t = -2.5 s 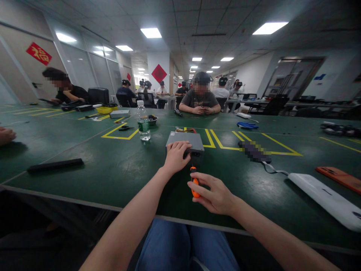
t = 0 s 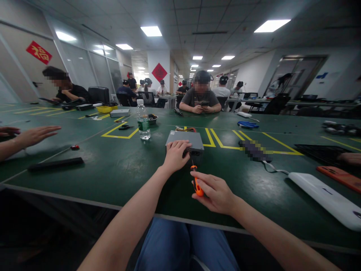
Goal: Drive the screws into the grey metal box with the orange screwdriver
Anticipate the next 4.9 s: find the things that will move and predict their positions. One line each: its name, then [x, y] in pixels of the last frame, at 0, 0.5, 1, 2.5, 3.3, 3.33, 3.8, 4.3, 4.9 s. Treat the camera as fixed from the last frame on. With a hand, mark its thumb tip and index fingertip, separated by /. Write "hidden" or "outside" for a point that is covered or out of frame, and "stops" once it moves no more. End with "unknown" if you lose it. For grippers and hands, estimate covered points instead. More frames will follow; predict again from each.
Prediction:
orange and black screwdriver: [196, 176] [195, 176] [195, 176] [206, 178] [204, 177] [204, 178] [207, 177] stops
right hand: [195, 196]/[194, 185] [194, 198]/[194, 184] [194, 195]/[193, 182] [204, 196]/[205, 185] [208, 198]/[199, 187] [208, 198]/[200, 188] [209, 197]/[202, 183] [213, 193]/[205, 180] [207, 195]/[205, 181]

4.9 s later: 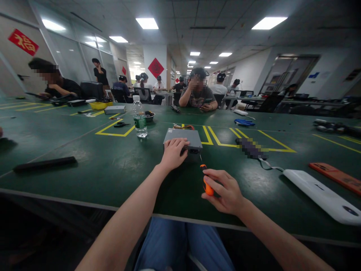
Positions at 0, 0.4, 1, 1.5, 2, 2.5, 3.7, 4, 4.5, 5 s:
orange and black screwdriver: [205, 175] [205, 173] [206, 175] [204, 175] [205, 174] [205, 175] [196, 172] [192, 175] [196, 172] [203, 167]
right hand: [205, 194]/[204, 180] [208, 193]/[201, 182] [204, 195]/[200, 180] [206, 196]/[202, 180] [206, 195]/[202, 178] [202, 191]/[201, 179] [194, 187]/[192, 177] [189, 196]/[187, 180] [199, 177]/[200, 174] [205, 179]/[209, 174]

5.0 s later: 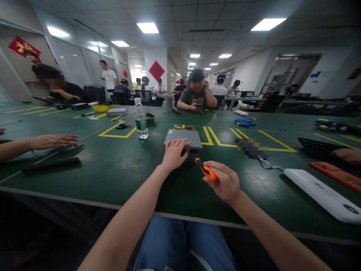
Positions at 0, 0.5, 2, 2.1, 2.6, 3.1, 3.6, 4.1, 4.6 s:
orange and black screwdriver: [203, 166] [192, 173] [192, 172] [192, 172] [192, 172] [191, 173] stops
right hand: [205, 178]/[208, 172] [189, 190]/[185, 186] [192, 191]/[189, 184] [196, 189]/[188, 181] [191, 193]/[190, 182] [190, 197]/[188, 182] [188, 197]/[188, 183] [186, 197]/[188, 185] [187, 194]/[189, 182]

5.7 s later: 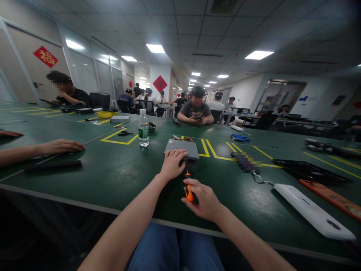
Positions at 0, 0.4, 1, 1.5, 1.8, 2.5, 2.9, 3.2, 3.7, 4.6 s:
right hand: [185, 201]/[186, 190] [185, 200]/[186, 190] [183, 201]/[184, 190] [185, 200]/[186, 189] [184, 200]/[182, 188] [184, 201]/[183, 186] [183, 199]/[184, 190] [183, 200]/[178, 187] [182, 201]/[178, 187] [181, 203]/[184, 190]

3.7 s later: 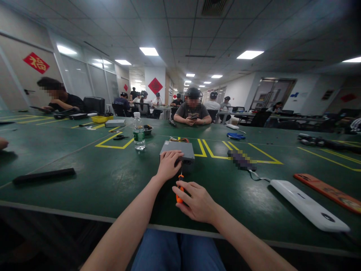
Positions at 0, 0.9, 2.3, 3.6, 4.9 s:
orange and black screwdriver: [180, 184] [182, 185] [182, 184] [184, 183] [194, 180]
left hand: [180, 162]/[184, 156] [180, 162]/[184, 156] [176, 154]/[180, 157] [181, 160]/[183, 155] [180, 160]/[183, 156]
right hand: [178, 204]/[174, 190] [177, 206]/[179, 193] [178, 205]/[175, 191] [179, 203]/[181, 190] [194, 197]/[189, 183]

